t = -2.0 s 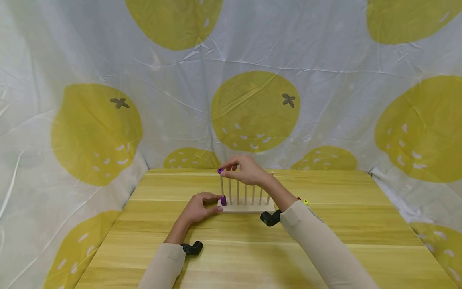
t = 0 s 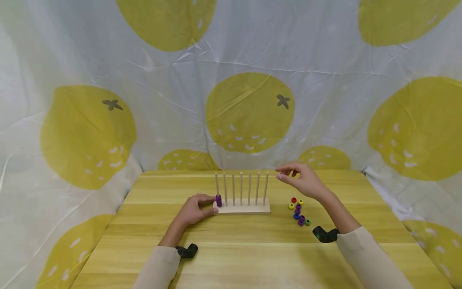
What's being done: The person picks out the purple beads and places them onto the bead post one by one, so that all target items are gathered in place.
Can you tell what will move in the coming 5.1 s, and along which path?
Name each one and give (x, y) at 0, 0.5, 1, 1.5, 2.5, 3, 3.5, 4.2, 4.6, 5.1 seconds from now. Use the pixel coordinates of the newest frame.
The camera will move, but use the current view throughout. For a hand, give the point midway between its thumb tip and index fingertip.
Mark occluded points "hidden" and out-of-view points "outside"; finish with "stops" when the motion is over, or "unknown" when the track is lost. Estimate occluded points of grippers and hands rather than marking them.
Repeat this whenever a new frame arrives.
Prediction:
purple bead: (302, 218) (302, 218) (302, 218) (302, 218) (303, 218) (302, 218) (302, 217) (297, 196) (282, 182) (275, 171)
right hand: (272, 175) (291, 190) (298, 208) (300, 218) (298, 219) (298, 219) (298, 220) (293, 200) (278, 185) (271, 175)

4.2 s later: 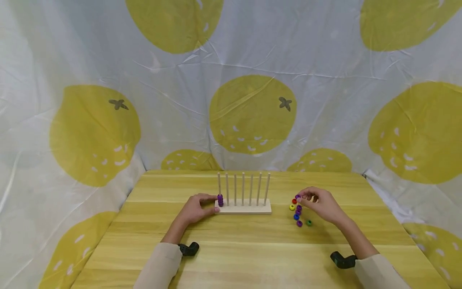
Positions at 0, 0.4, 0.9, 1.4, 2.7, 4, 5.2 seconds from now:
purple bead: (298, 197) (284, 182) (276, 172) (262, 166) (224, 168) (220, 194) (220, 194)
right hand: (294, 200) (279, 185) (272, 175) (258, 168) (219, 170) (215, 174) (258, 168)

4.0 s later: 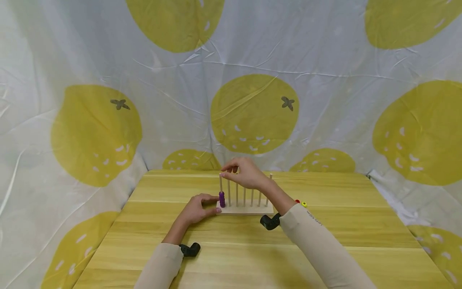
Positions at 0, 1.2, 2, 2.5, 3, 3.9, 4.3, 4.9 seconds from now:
right hand: (216, 174) (260, 168) (296, 189) (302, 207) (302, 218) (298, 224) stops

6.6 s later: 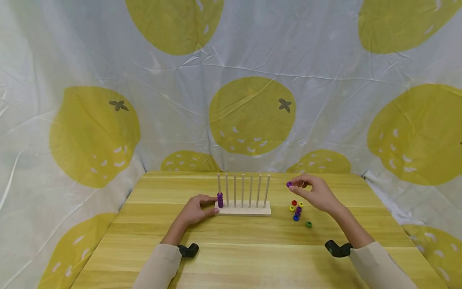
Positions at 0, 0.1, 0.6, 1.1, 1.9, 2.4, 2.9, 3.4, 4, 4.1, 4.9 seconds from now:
purple bead: (289, 185) (287, 182) (267, 170) (250, 169) (228, 170) (220, 172) (219, 174) (220, 192) stops
right hand: (285, 188) (283, 185) (263, 174) (245, 172) (222, 172) (215, 174) (214, 176) (216, 175) (231, 173) (235, 173) (270, 176)

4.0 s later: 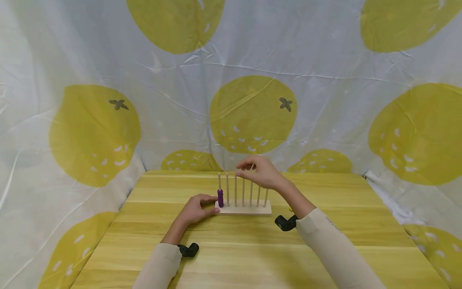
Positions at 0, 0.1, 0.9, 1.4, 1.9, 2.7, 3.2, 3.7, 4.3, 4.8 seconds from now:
right hand: (232, 172) (235, 172) (270, 176) (288, 187) (297, 199) (299, 207) (297, 210) (298, 212) (299, 214) (299, 207)

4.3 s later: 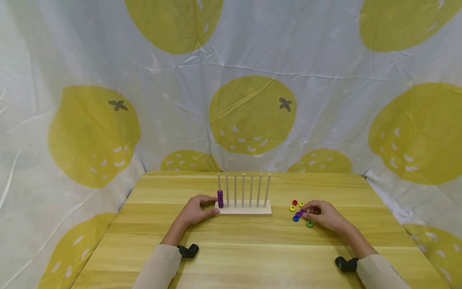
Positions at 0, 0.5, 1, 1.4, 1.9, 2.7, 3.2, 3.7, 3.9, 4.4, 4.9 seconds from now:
purple bead: (302, 211) (303, 205) (294, 187) (285, 176) (273, 169) (254, 164) (243, 166) (231, 168) (227, 169) (220, 172) (218, 172)
right hand: (299, 214) (299, 208) (291, 190) (281, 179) (269, 172) (250, 167) (238, 168) (226, 170) (222, 172) (214, 174) (213, 176)

